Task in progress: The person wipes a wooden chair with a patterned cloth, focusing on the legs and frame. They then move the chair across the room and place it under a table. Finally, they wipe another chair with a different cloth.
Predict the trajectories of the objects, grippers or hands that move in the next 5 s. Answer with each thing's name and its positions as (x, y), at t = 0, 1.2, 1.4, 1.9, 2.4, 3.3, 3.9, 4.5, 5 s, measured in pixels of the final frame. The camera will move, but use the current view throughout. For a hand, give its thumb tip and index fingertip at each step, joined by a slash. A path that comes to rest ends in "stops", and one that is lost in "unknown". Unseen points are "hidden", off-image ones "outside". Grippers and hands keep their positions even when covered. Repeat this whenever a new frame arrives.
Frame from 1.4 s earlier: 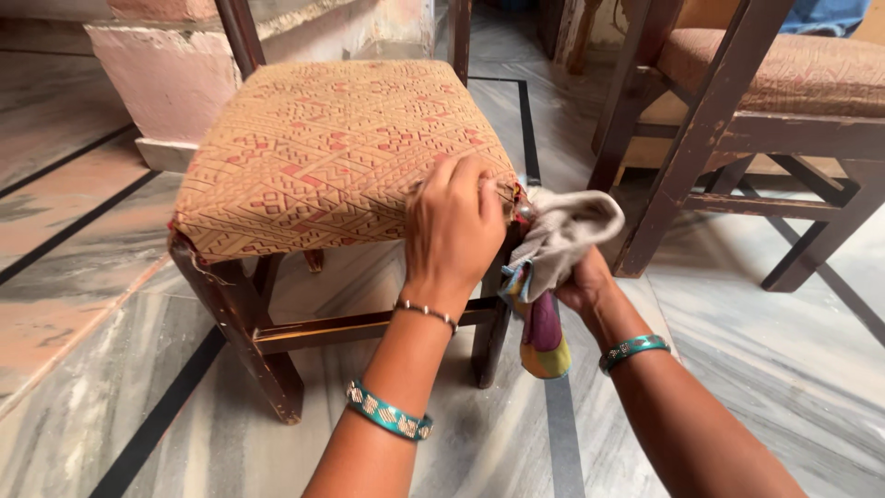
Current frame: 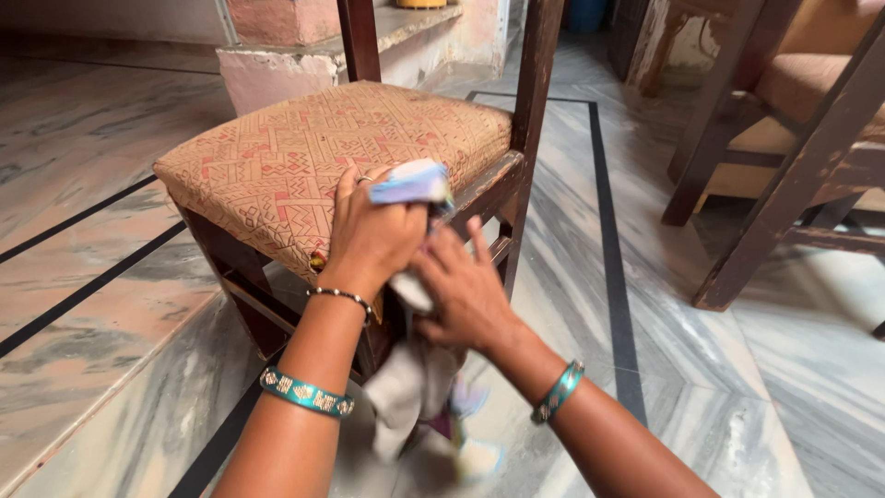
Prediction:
wooden chair with patterned cushion: (353, 180) (353, 180) (353, 180) (353, 180) (353, 180) (353, 180) (353, 180) (353, 180) (345, 219)
multicolored patterned cloth: (415, 332) (493, 281) (507, 261) (498, 288) (460, 340) (508, 372) (478, 393) (485, 381) (481, 371)
left hand: (423, 187)/(430, 183) (437, 234)/(442, 212) (438, 234)/(444, 211) (430, 231)/(443, 210) (436, 236)/(445, 217) (469, 261)/(467, 240) (457, 264)/(458, 251) (448, 262)/(447, 247) (415, 307)/(402, 255)
right hand: (429, 321)/(413, 258) (498, 218)/(487, 182) (517, 203)/(523, 150) (495, 205)/(499, 179) (419, 345)/(417, 284) (495, 280)/(497, 269) (455, 410)/(436, 367) (480, 341)/(454, 302) (478, 310)/(464, 283)

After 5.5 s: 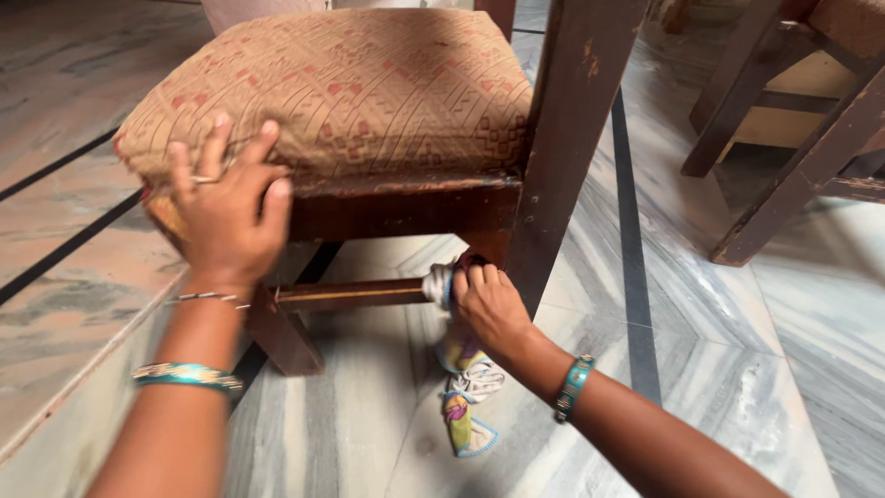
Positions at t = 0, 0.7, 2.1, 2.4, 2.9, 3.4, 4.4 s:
wooden chair with patterned cushion: (353, 138) (261, 155) stops
multicolored patterned cloth: (463, 353) (484, 357) (483, 347) (484, 359) (498, 335) (530, 374) (570, 338)
left hand: (296, 192)/(287, 177) (468, 268)/(473, 259) (488, 297)/(484, 270) (485, 302)/(482, 264) (495, 362)/(467, 347) (537, 387)/(523, 382) (532, 315)/(552, 313)
right hand: (464, 300)/(464, 279) (496, 315)/(491, 288) (489, 329)/(521, 293) (490, 341)/(528, 301) (493, 287)/(548, 237) (555, 360)/(560, 311) (593, 324)/(609, 280)

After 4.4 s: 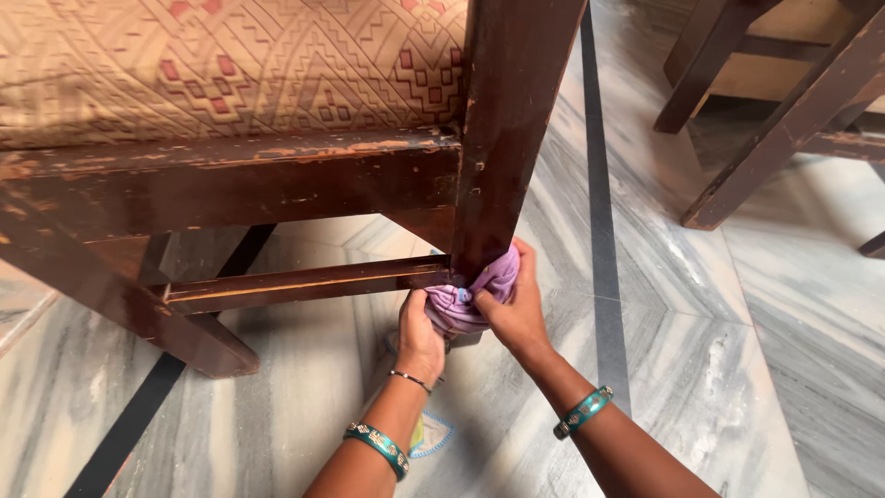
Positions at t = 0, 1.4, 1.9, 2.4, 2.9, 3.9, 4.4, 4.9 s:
multicolored patterned cloth: (460, 307) (397, 399) (385, 384) (331, 389) outside (137, 427) (148, 469) outside
left hand: (422, 283)/(443, 279) (384, 387)/(382, 372) (375, 391)/(366, 381) (301, 334)/(291, 335) outside (58, 399)/(74, 373) (123, 422)/(120, 408) outside
right hand: (482, 292)/(499, 242) (415, 422)/(414, 365) (411, 373)/(428, 355) (380, 362)/(368, 331) outside (160, 429)/(160, 371) (157, 463)/(143, 422) (15, 450)/(11, 409)

